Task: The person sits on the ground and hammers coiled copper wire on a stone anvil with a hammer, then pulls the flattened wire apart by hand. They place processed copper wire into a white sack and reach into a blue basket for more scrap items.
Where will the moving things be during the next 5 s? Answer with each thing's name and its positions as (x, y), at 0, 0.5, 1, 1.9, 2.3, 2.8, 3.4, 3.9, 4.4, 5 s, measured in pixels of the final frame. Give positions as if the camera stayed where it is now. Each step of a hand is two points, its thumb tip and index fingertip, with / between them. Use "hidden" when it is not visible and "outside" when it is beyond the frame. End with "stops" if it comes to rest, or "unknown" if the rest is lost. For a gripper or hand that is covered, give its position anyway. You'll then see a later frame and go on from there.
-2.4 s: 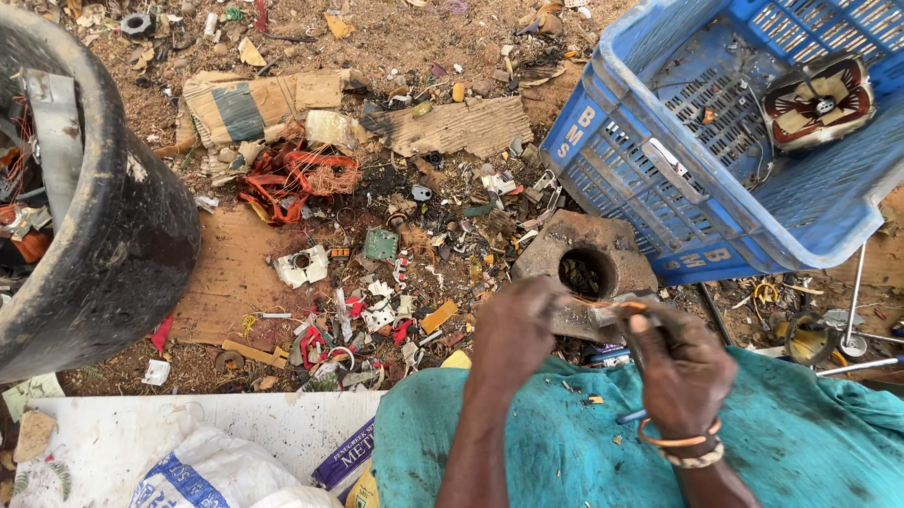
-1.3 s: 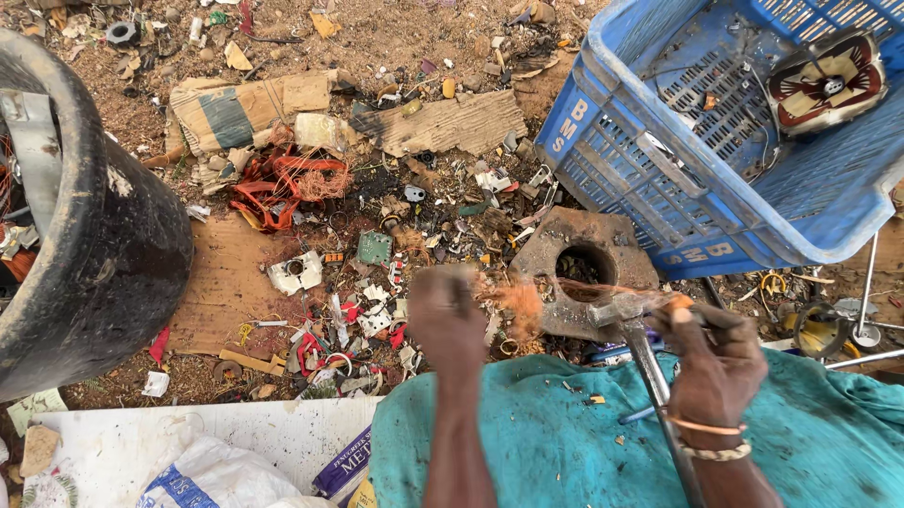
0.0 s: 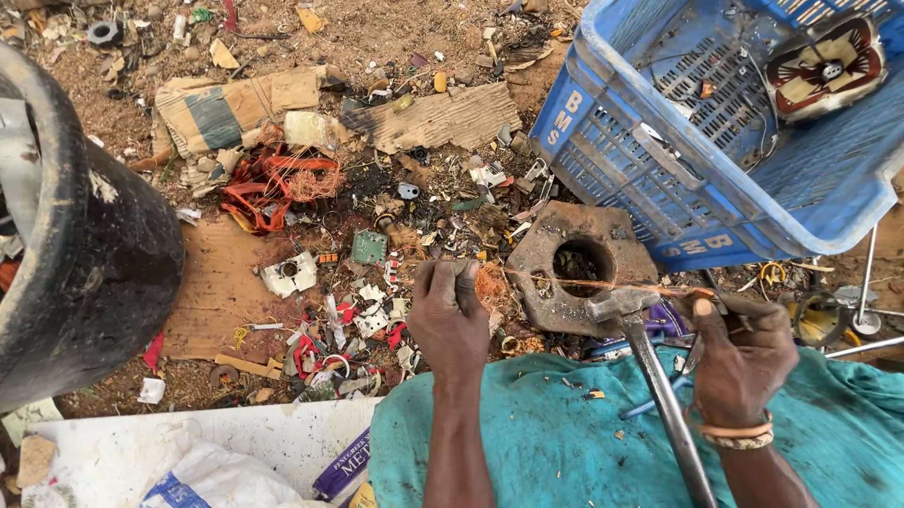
metal hammer: (646, 356) (646, 356) (646, 356) (637, 337) (633, 329) (618, 316) (605, 313) (615, 312) (623, 315) (601, 320)
small copper coil component: (701, 296) (628, 300) (634, 289) (553, 308) stops
tangle of thin copper wire: (490, 286) (476, 306) stops
left hand: (477, 268)/(476, 266) (594, 306)/(581, 272) (594, 295)/(587, 293) (513, 319)/(514, 314) (521, 303)/(521, 299) stops
right hand: (699, 307)/(720, 303) (635, 312)/(649, 301) (631, 300)/(645, 290) (618, 345)/(649, 315) (630, 357)/(641, 347) (619, 340)/(630, 318) (600, 337)/(616, 307) (615, 339)/(630, 305) (622, 342)/(639, 303) (593, 337)/(607, 307)

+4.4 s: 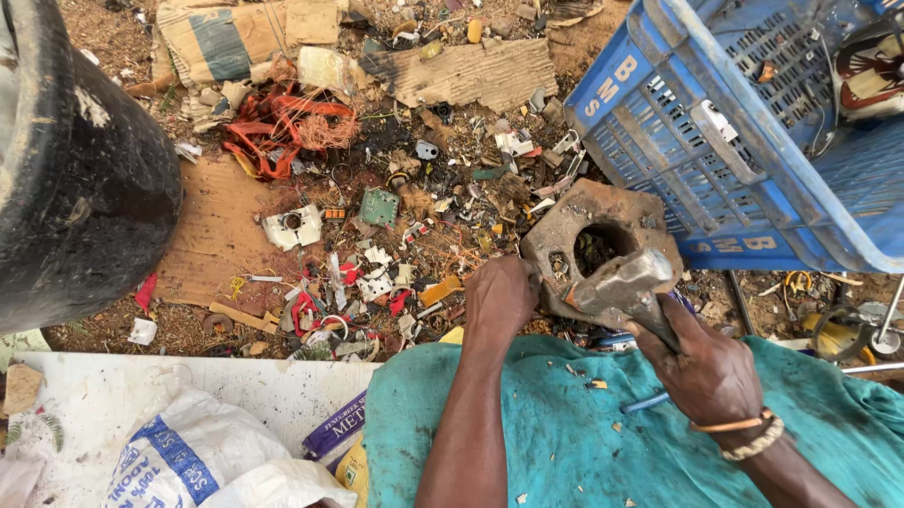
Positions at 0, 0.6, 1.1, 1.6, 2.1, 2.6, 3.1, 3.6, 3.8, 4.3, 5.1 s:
metal hammer: (643, 308) (617, 310) (615, 308) (621, 309) (633, 307) (654, 310) (666, 317) (641, 321) (660, 316) (666, 354) (666, 354)
small copper coil component: (571, 293) (571, 293) (571, 293) (571, 293) (571, 293) (571, 293) (570, 287) (568, 288) (572, 290) (580, 288) (587, 282)
left hand: (529, 283)/(531, 278) (530, 279)/(529, 276) (527, 279)/(526, 277) (526, 276)/(525, 275) (519, 279)/(518, 281) (524, 272)/(521, 266) (557, 298)/(571, 264) (546, 293)/(568, 270) (555, 300)/(577, 266) (556, 306)/(570, 278) (590, 287)/(606, 259)
right hand: (635, 335)/(659, 296) (604, 326)/(623, 297) (611, 331)/(627, 290) (621, 333)/(642, 290) (630, 336)/(651, 291) (646, 340)/(668, 306) (660, 364)/(682, 317) (637, 356)/(651, 308) (654, 352)/(674, 312) (739, 315)/(730, 304) (717, 313)/(707, 267)

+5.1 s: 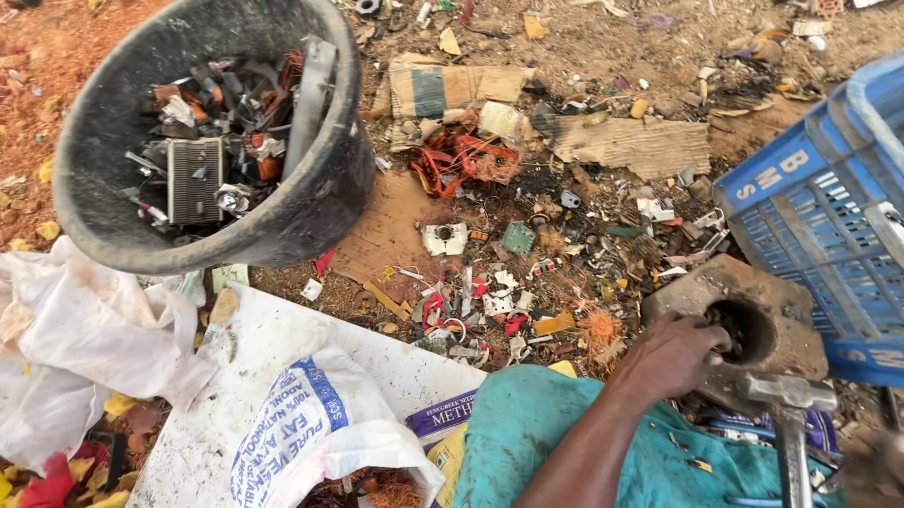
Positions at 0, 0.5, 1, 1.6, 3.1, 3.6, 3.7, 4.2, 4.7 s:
small copper coil component: (711, 354) (732, 348) (739, 369) (749, 374) (763, 385) (741, 400) (747, 402) (760, 399) (751, 398)
left hand: (715, 364)/(739, 340) (742, 369)/(761, 344) (741, 380)/(742, 357) (723, 357)/(743, 347) (752, 379)/(756, 367) (704, 339)/(708, 327) (698, 331)/(698, 319) (756, 391)/(759, 375) (737, 351)/(723, 333)
right hand: (871, 419)/(864, 371) (806, 391)/(815, 370) (746, 391)/(754, 374) (757, 393)/(761, 379) (756, 401)/(768, 387) (733, 410)/(752, 400) (749, 411)/(765, 398) (760, 427)/(768, 397) (769, 410)/(768, 390)

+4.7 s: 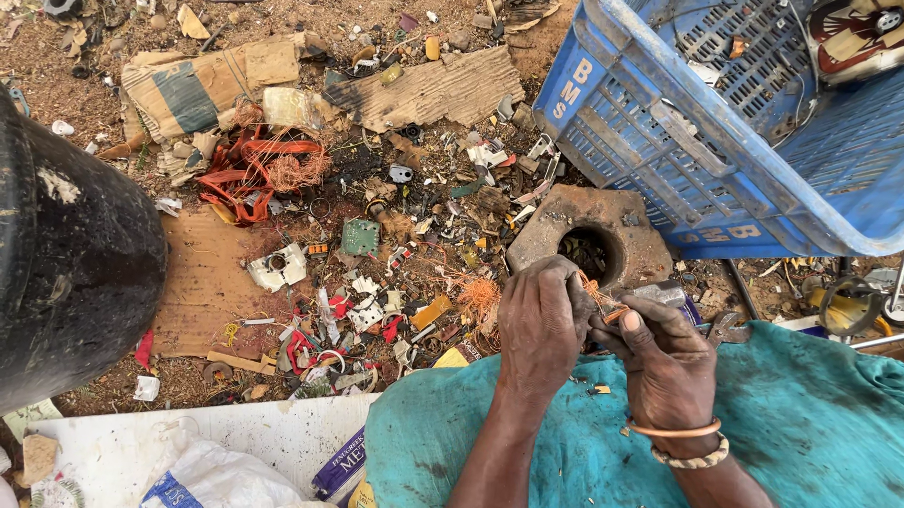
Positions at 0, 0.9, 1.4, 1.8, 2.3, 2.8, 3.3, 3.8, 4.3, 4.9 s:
small copper coil component: (616, 315) (623, 307) (635, 310) (627, 318) (629, 311) (632, 327) (620, 317) (578, 293) (566, 291) (615, 312)
left hand: (586, 283)/(568, 272) (618, 306)/(604, 289) (582, 283)/(574, 275) (614, 316)/(607, 274) (606, 292)/(598, 283) (603, 297)/(597, 291) (634, 331)/(631, 307) (577, 294)/(581, 287) (567, 289)/(567, 279) (611, 311)/(607, 301)
right hand: (633, 320)/(628, 300) (627, 330)/(635, 302) (640, 323)/(653, 304) (636, 336)/(642, 306) (640, 332)/(653, 302) (640, 341)/(642, 321) (679, 344)/(649, 314) (691, 353)/(678, 339) outside (636, 344)/(641, 310)

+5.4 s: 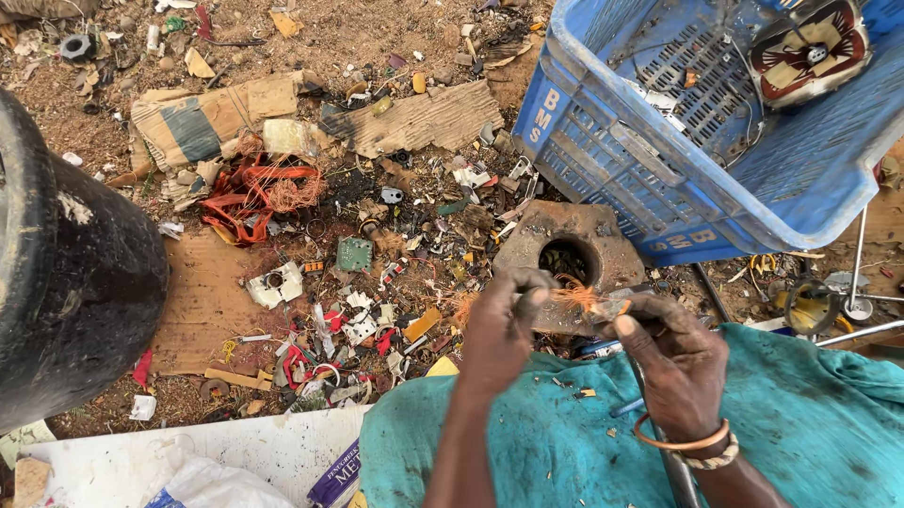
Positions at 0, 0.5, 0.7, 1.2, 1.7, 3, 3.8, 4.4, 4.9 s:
small copper coil component: (616, 308) (611, 323) (610, 327) (606, 319) (626, 317) (621, 326) (609, 318) (619, 328) (622, 333)
left hand: (545, 292)/(546, 279) (600, 330)/(599, 308) (598, 331)/(596, 311) (584, 319)/(592, 295) (616, 336)/(609, 310) (613, 336)/(609, 295) (604, 313)/(594, 303) (587, 301)/(579, 284) (613, 339)/(610, 319)
right hand: (624, 325)/(628, 297) (620, 341)/(612, 315) (619, 344)/(611, 317) (612, 335)/(614, 313) (642, 321)/(632, 299) (630, 339)/(640, 312) (616, 335)/(625, 310) (627, 346)/(630, 322) (628, 355)/(630, 324)

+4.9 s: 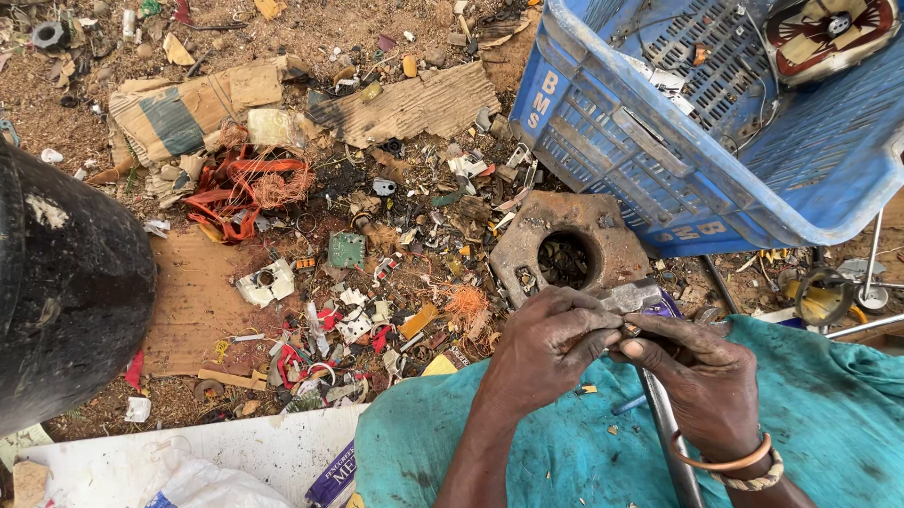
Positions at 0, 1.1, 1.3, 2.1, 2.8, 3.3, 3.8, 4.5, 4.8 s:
left hand: (614, 338)/(611, 317) (515, 280)/(502, 254) (619, 334)/(620, 300) (575, 307)/(567, 301) (613, 347)/(608, 319) (598, 307)/(585, 294) (522, 273)/(509, 267) (629, 352)/(624, 332) (611, 320)/(600, 303)
right hand: (630, 352)/(632, 320) (622, 350)/(624, 323) (633, 349)/(634, 319) (631, 344)/(635, 325) (631, 352)/(636, 322) (638, 343)/(642, 318) (631, 353)/(637, 318) (652, 352)/(660, 324) (644, 352)/(652, 324)

